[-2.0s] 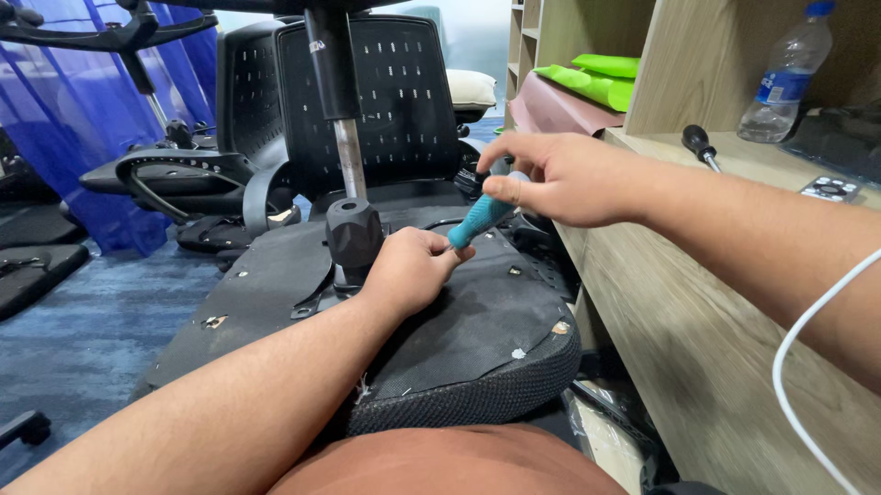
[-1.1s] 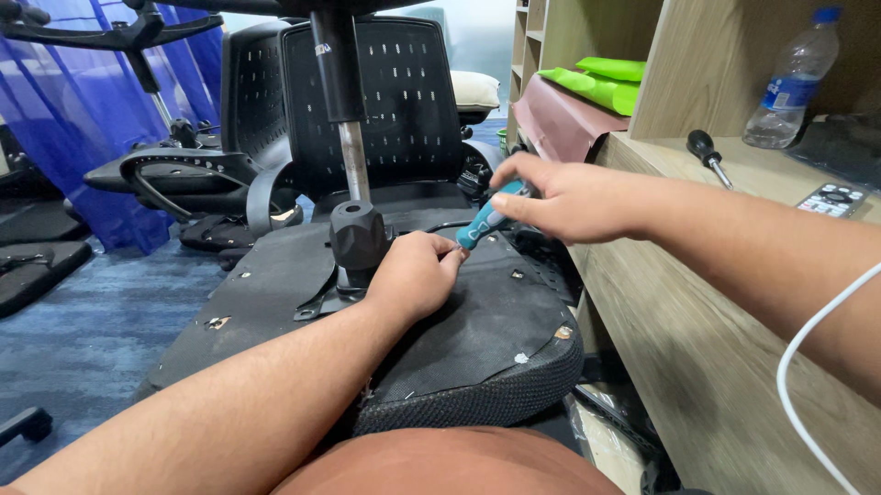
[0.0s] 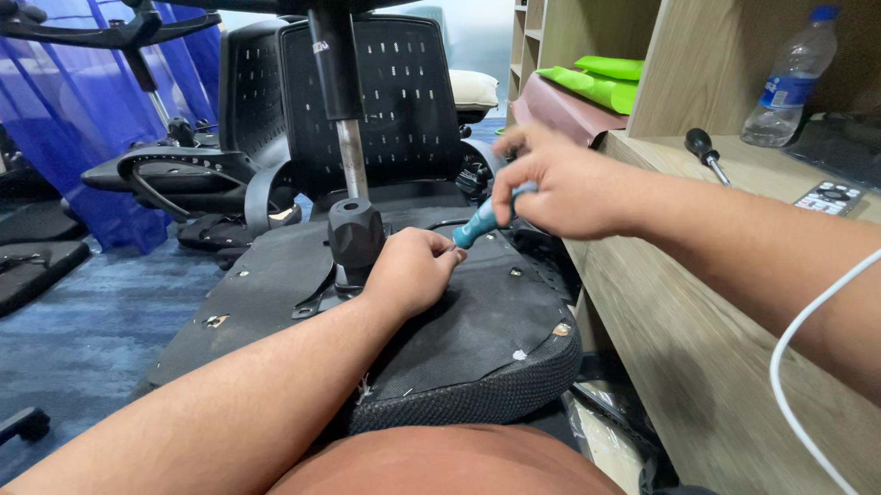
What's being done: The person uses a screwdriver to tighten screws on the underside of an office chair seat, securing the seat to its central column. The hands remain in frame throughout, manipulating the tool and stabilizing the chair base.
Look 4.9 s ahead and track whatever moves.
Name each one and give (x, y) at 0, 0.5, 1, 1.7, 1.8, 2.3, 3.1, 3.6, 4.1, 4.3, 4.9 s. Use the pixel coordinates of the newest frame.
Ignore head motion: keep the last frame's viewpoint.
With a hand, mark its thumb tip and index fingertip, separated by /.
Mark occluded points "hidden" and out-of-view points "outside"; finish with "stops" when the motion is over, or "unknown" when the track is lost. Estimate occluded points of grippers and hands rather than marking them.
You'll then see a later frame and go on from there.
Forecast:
right hand: (502, 210)/(486, 217) (513, 189)/(503, 199) (513, 182)/(504, 199) (512, 187)/(517, 173) (514, 197)/(514, 196) (504, 191)/(505, 187) (509, 176)/(506, 177) (504, 226)/(510, 216) (498, 183)/(495, 189) (500, 211)/(487, 206) (504, 198)/(500, 199)

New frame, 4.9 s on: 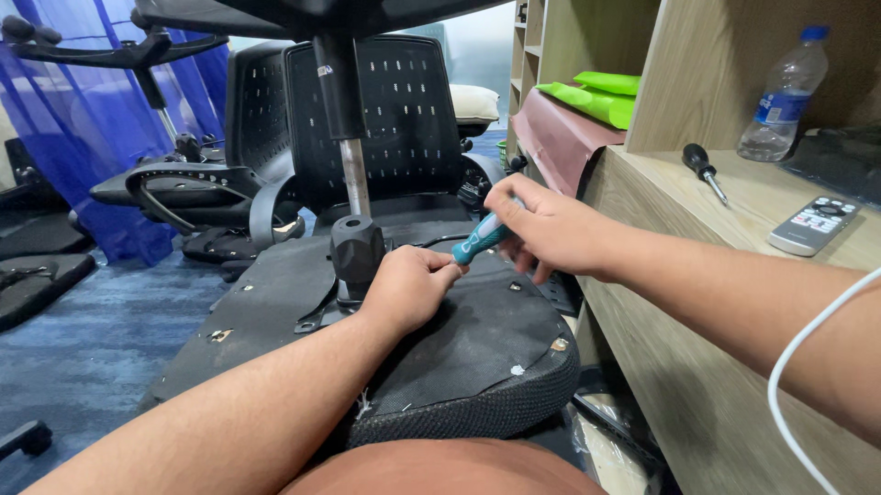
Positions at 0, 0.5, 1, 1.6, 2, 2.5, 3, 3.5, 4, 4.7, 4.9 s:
right hand: (502, 216)/(499, 216) (494, 228)/(484, 229) (494, 237)/(479, 206) (496, 222)/(495, 230) (496, 228)/(492, 224) (502, 230)/(498, 203) (502, 218)/(502, 222) (506, 237)/(491, 195) (504, 237)/(494, 215) (488, 240)/(476, 197) (501, 231)/(503, 225)

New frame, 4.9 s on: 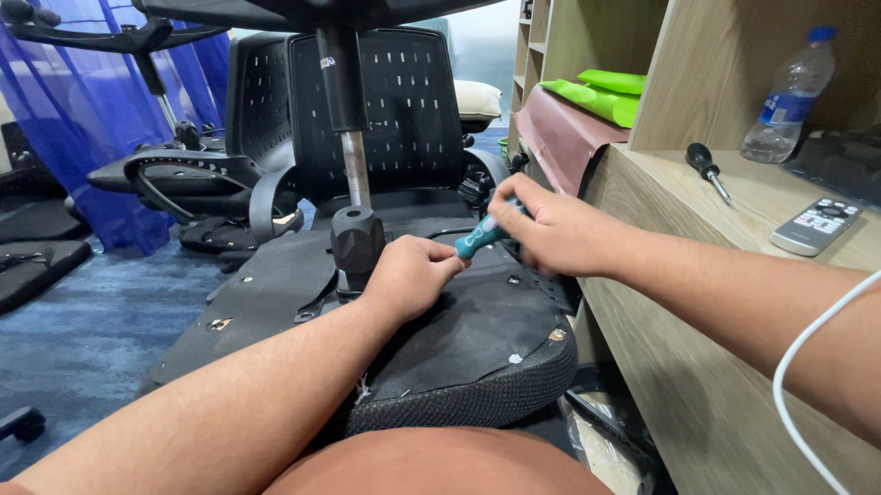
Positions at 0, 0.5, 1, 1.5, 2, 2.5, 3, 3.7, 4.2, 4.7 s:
right hand: (503, 221)/(505, 215) (499, 221)/(487, 208) (495, 220)/(492, 203) (495, 213)/(489, 225) (508, 242)/(492, 207) (494, 232)/(498, 209) (495, 211)/(493, 223) (504, 229)/(501, 205) (497, 215)/(501, 217) (496, 212)/(493, 215)

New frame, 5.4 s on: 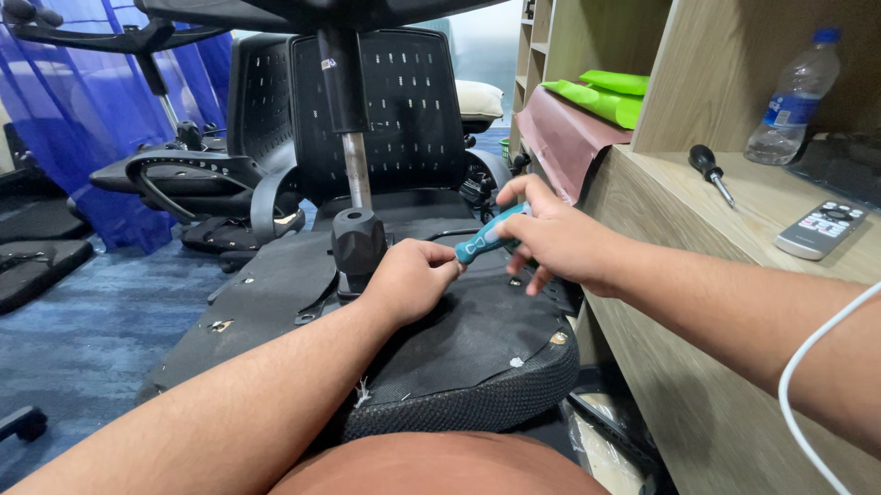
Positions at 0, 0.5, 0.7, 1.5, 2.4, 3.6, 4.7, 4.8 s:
right hand: (504, 228)/(505, 209) (497, 218)/(501, 217) (501, 232)/(499, 204) (498, 237)/(490, 205) (497, 216)/(505, 230) (500, 236)/(492, 209) (505, 236)/(496, 207) (502, 232)/(502, 216)

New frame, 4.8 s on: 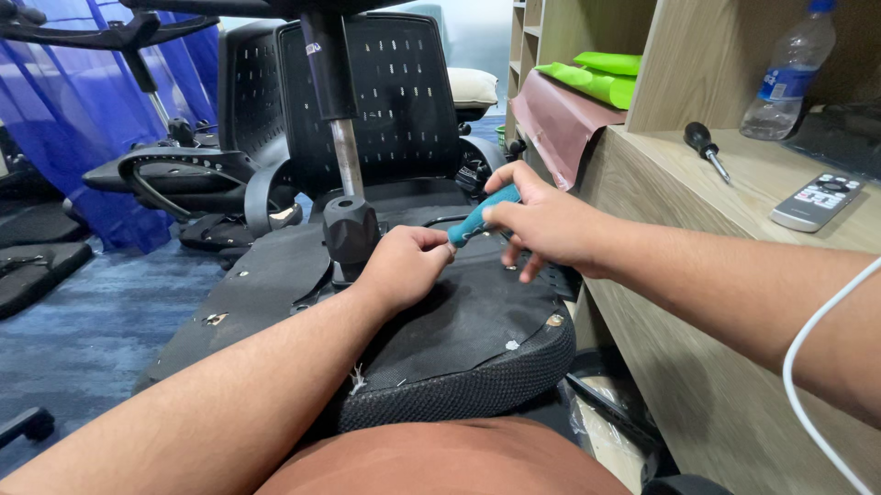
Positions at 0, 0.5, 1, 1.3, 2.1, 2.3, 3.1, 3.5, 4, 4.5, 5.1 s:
right hand: (492, 216)/(493, 200) (489, 194)/(487, 210) (487, 216)/(494, 195) (494, 177)/(485, 210) (490, 193)/(489, 197) (502, 207)/(491, 178) (497, 216)/(492, 180) (496, 212)/(492, 182) (489, 206)/(496, 194) (494, 193)/(490, 201) (499, 208)/(492, 182)

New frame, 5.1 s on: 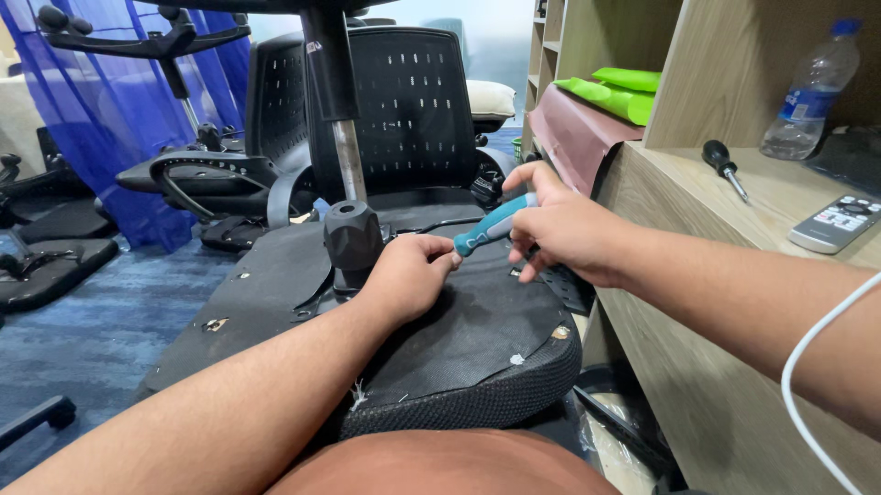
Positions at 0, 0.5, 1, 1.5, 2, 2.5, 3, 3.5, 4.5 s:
right hand: (508, 219)/(502, 193) (496, 212)/(504, 208) (502, 196)/(510, 199) (506, 200)/(512, 207) (505, 212)/(502, 197) (505, 221)/(491, 183) (505, 202)/(506, 203) (511, 209)/(510, 170) (507, 197)/(500, 215)

